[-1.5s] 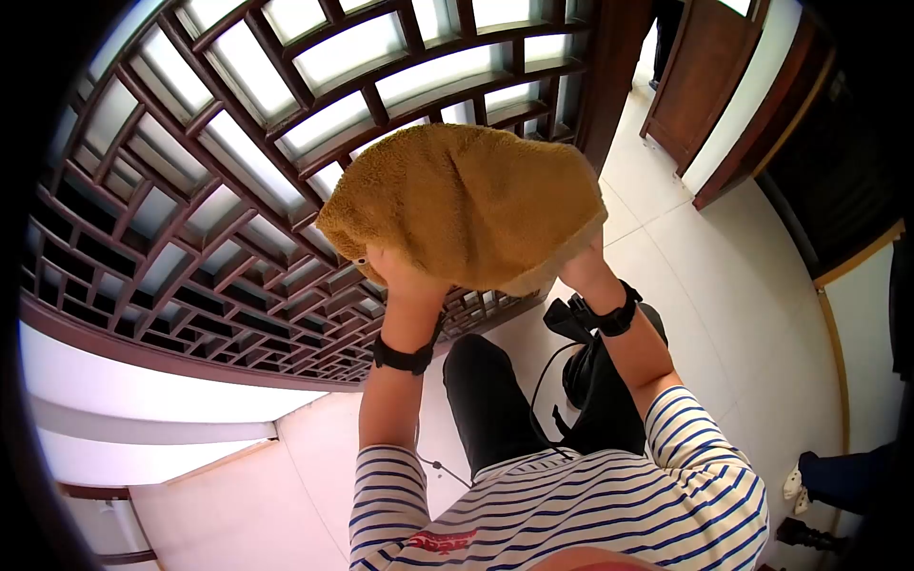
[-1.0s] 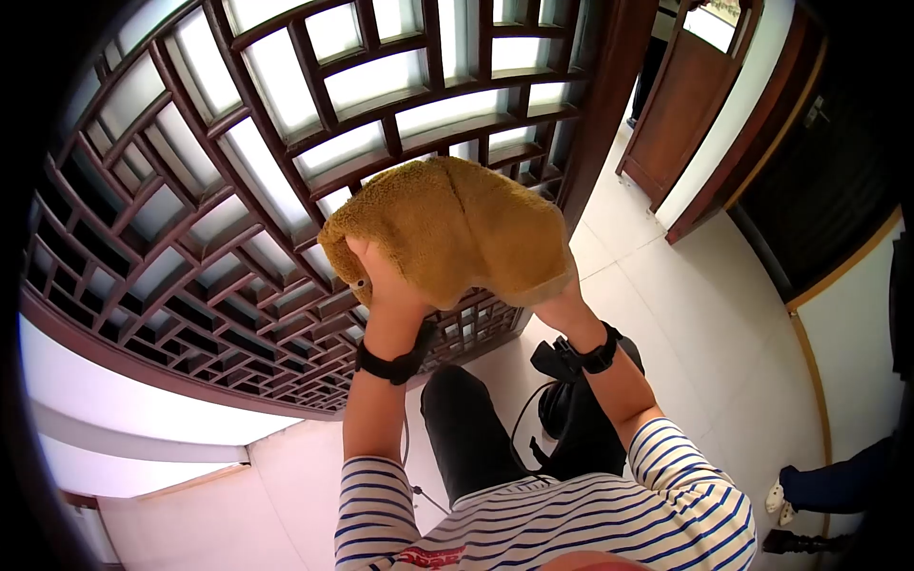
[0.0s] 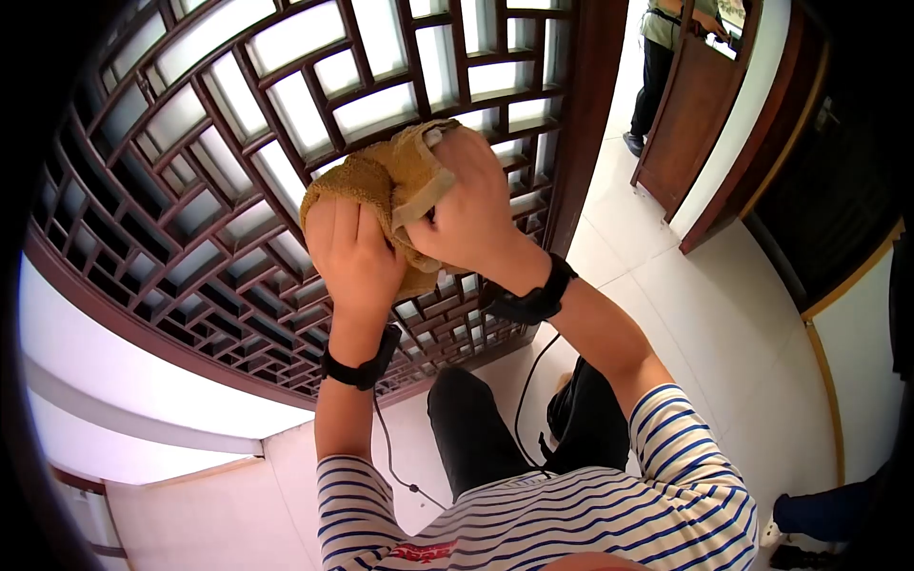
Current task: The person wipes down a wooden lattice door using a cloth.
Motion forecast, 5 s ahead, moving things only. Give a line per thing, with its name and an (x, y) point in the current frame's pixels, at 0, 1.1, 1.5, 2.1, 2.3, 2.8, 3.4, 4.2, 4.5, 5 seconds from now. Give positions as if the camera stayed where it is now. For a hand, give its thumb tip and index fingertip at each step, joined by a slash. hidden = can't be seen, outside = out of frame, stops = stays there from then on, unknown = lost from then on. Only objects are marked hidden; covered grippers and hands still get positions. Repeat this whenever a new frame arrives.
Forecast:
mustard brown cloth: (388, 186) (471, 313) (486, 246) (464, 197) (463, 200) (451, 240) (462, 305) (471, 299) (469, 289) (468, 292)
left hand: (388, 219)/(373, 217) (443, 308)/(437, 277) (426, 272)/(430, 264) (431, 219)/(433, 194) (433, 212)/(434, 194) (445, 257)/(446, 246) (464, 327)/(466, 314) (471, 316)/(456, 297) (476, 304)/(460, 283) (475, 313)/(457, 292)
right hand: (410, 195)/(416, 163) (556, 273)/(539, 282) (587, 269)/(597, 208) (488, 196)/(489, 158) (482, 201)/(482, 170) (469, 245)/(485, 226) (485, 308)/(488, 291) (486, 308)/(497, 273) (480, 301)/(492, 258) (480, 307)/(488, 267)

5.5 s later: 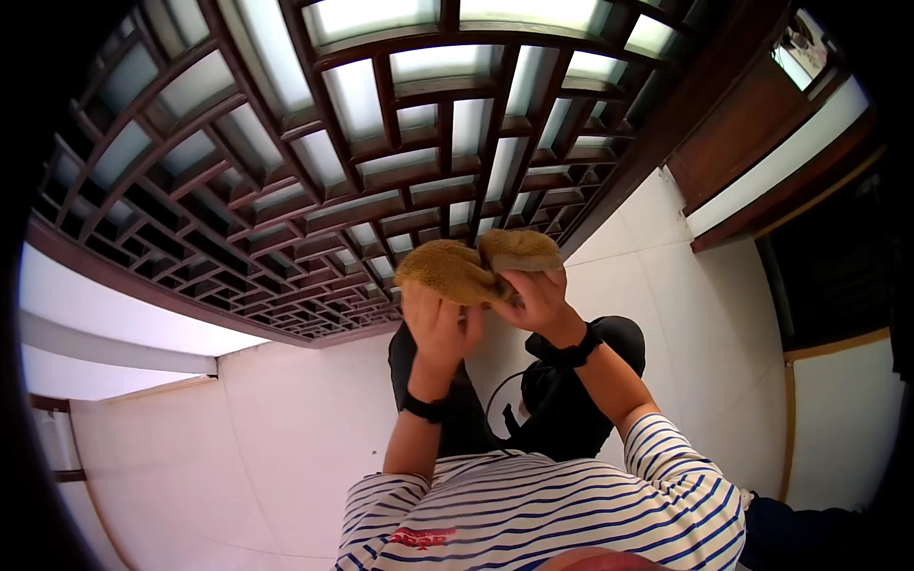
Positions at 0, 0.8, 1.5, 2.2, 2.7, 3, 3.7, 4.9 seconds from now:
mustard brown cloth: (471, 267) (398, 222) (589, 153) (568, 156) (568, 163) (565, 167) (589, 164) (554, 219)
left hand: (467, 292)/(462, 269) (398, 239)/(375, 223) (541, 196)/(545, 166) (539, 184)/(533, 166) (542, 182)/(531, 161) (545, 187)/(533, 162) (534, 223)/(539, 175) (500, 259)/(515, 230)
right hand: (490, 283)/(492, 264) (438, 243)/(427, 212) (607, 178)/(665, 144) (591, 141)/(623, 122) (577, 142)/(616, 127) (575, 152)/(606, 136) (601, 168)/(665, 125) (572, 241)/(585, 210)

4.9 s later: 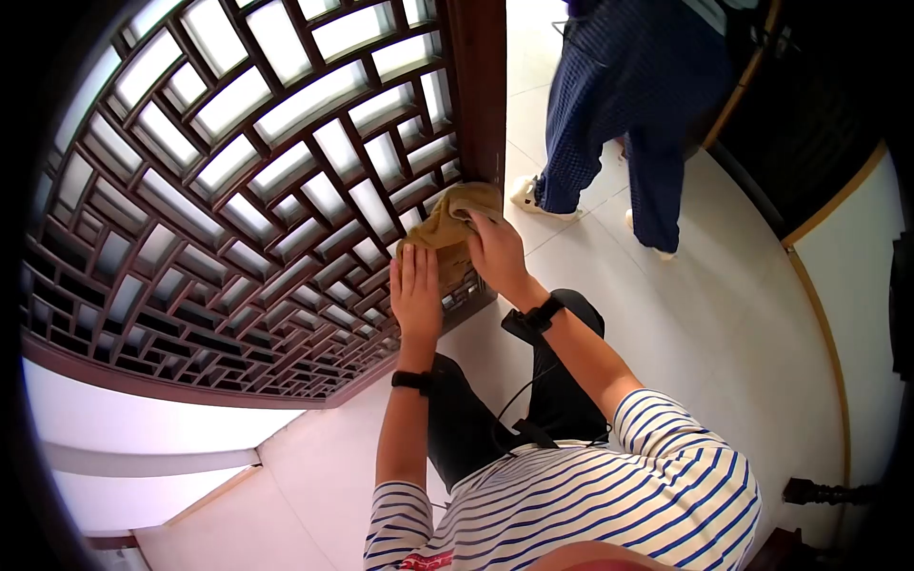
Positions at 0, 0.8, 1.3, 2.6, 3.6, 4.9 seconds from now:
mustard brown cloth: (450, 221) (414, 183) (444, 190) (442, 187) (460, 243) (476, 248)
left hand: (426, 273)/(425, 245) (433, 240)/(420, 213) (434, 224)/(429, 217) (434, 222)/(429, 204) (450, 253)/(435, 241) (439, 300)/(439, 300)
right hand: (470, 233)/(465, 203) (431, 179)/(422, 155) (455, 216)/(451, 196) (452, 216)/(451, 185) (478, 274)/(471, 260) (494, 219)/(497, 194)

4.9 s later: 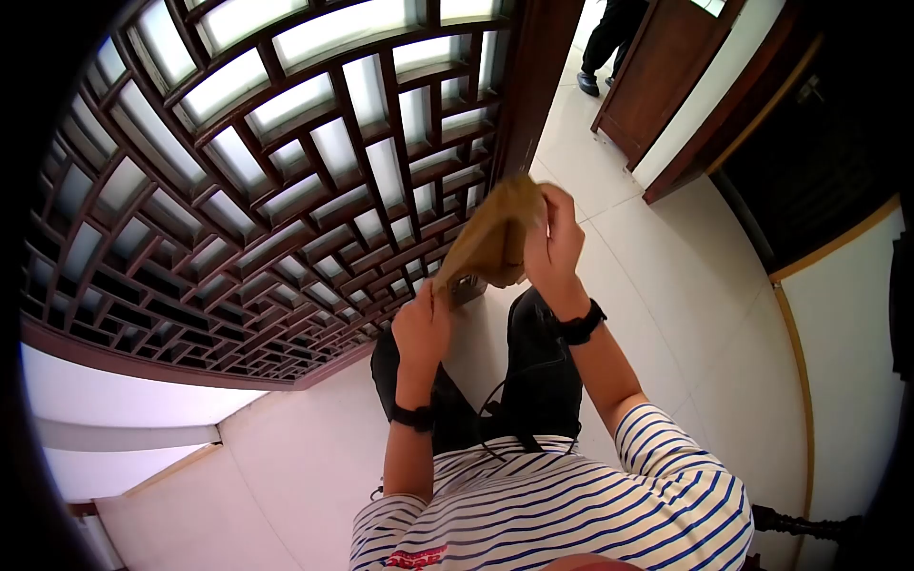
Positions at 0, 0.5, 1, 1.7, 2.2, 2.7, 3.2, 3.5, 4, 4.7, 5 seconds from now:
mustard brown cloth: (493, 238) (460, 188) (468, 180) (456, 201) (449, 214) (441, 244) (471, 274) (483, 295) (503, 312) (493, 275) (507, 292)
left hand: (440, 290)/(438, 290) (438, 209)/(437, 177) (443, 195)/(446, 163) (444, 234)/(447, 210) (438, 247)/(442, 226) (438, 284)/(430, 264) (430, 280)/(439, 272) (440, 287)/(445, 284) (509, 283)/(501, 267) (493, 278)/(479, 266) (476, 291)/(462, 279)
right hand: (524, 209)/(532, 183) (476, 197)/(483, 160) (483, 187)/(498, 171) (474, 193)/(476, 176) (474, 210)/(479, 203) (455, 246)/(462, 236) (488, 262)/(501, 221) (508, 264)/(508, 246) (513, 278)/(502, 255) (516, 272)/(519, 261) (530, 256)/(525, 259)

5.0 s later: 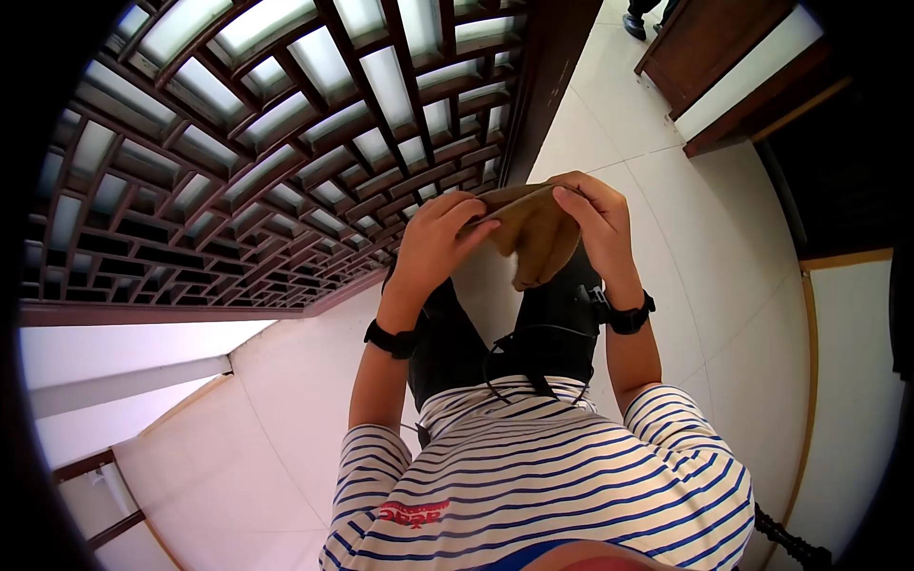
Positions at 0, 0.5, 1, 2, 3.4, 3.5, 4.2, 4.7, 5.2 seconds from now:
mustard brown cloth: (528, 228) (508, 231) (512, 236) (481, 241) (478, 232) (478, 241) (489, 255) (464, 231) (415, 138)
left hand: (493, 224)/(478, 209) (461, 218)/(447, 191) (484, 300)/(496, 257) (432, 218)/(458, 220) (388, 217)/(441, 210) (395, 217)/(448, 212) (439, 248)/(455, 254) (413, 234)/(394, 224) (414, 175)/(403, 152)
right hand: (558, 191)/(551, 194) (586, 196)/(567, 204) (569, 170)/(536, 160) (555, 217)/(558, 215) (557, 206)/(544, 207) (553, 209)/(536, 217) (542, 224)/(542, 230) (528, 202)/(527, 196) (425, 170)/(419, 135)

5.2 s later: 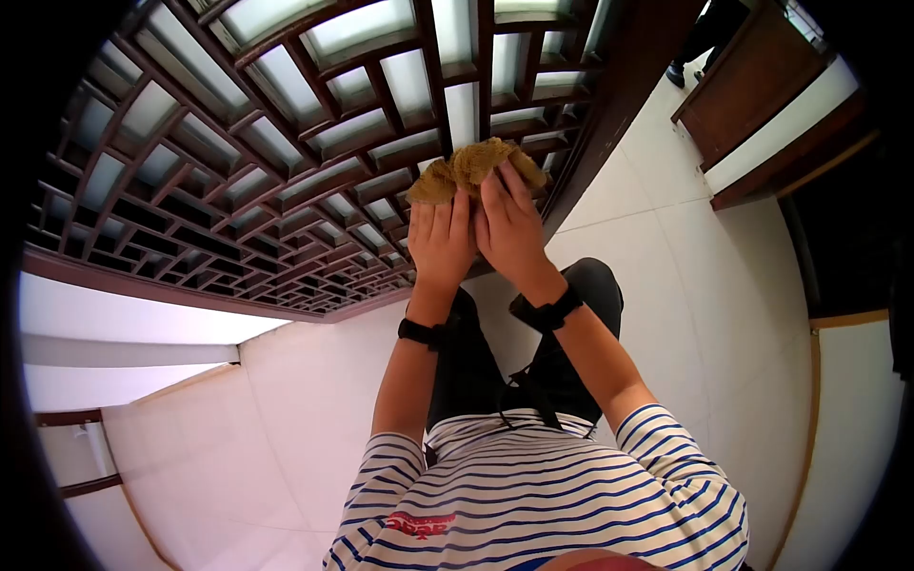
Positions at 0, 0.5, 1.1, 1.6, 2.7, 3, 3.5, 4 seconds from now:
mustard brown cloth: (473, 170) (473, 212) (455, 208) (454, 211) (478, 186) (478, 185) (476, 194) (470, 196)
left hand: (465, 205)/(460, 182) (469, 252)/(464, 227) (458, 234)/(438, 213) (455, 240)/(441, 214) (460, 241)/(458, 199) (456, 221)/(449, 193) (452, 220)/(448, 199) (453, 226)/(452, 201)
right hand: (478, 203)/(479, 169) (490, 246)/(481, 210) (473, 230)/(468, 179) (472, 240)/(467, 190) (504, 199)/(505, 158) (500, 203)/(502, 158) (498, 208)/(494, 172) (495, 205)/(500, 169)

